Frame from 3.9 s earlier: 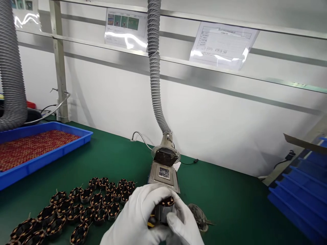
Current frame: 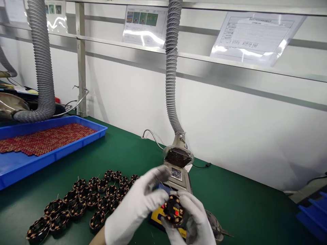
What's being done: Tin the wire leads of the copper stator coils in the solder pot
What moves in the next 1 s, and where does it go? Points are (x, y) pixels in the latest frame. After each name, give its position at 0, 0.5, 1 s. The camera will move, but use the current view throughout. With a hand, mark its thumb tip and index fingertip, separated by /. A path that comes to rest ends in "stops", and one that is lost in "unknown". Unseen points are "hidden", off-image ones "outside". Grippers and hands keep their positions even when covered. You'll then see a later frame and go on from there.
left hand: (173, 188)/(168, 169) (173, 192)/(169, 186) (172, 197)/(170, 189)

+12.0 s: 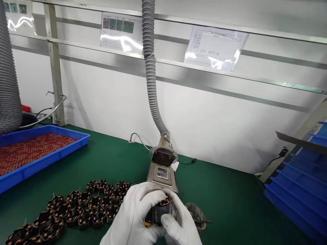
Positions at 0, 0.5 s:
left hand: (161, 222)/(167, 196) (140, 182)/(144, 185)
right hand: (172, 212)/(161, 189) (165, 210)/(152, 192)

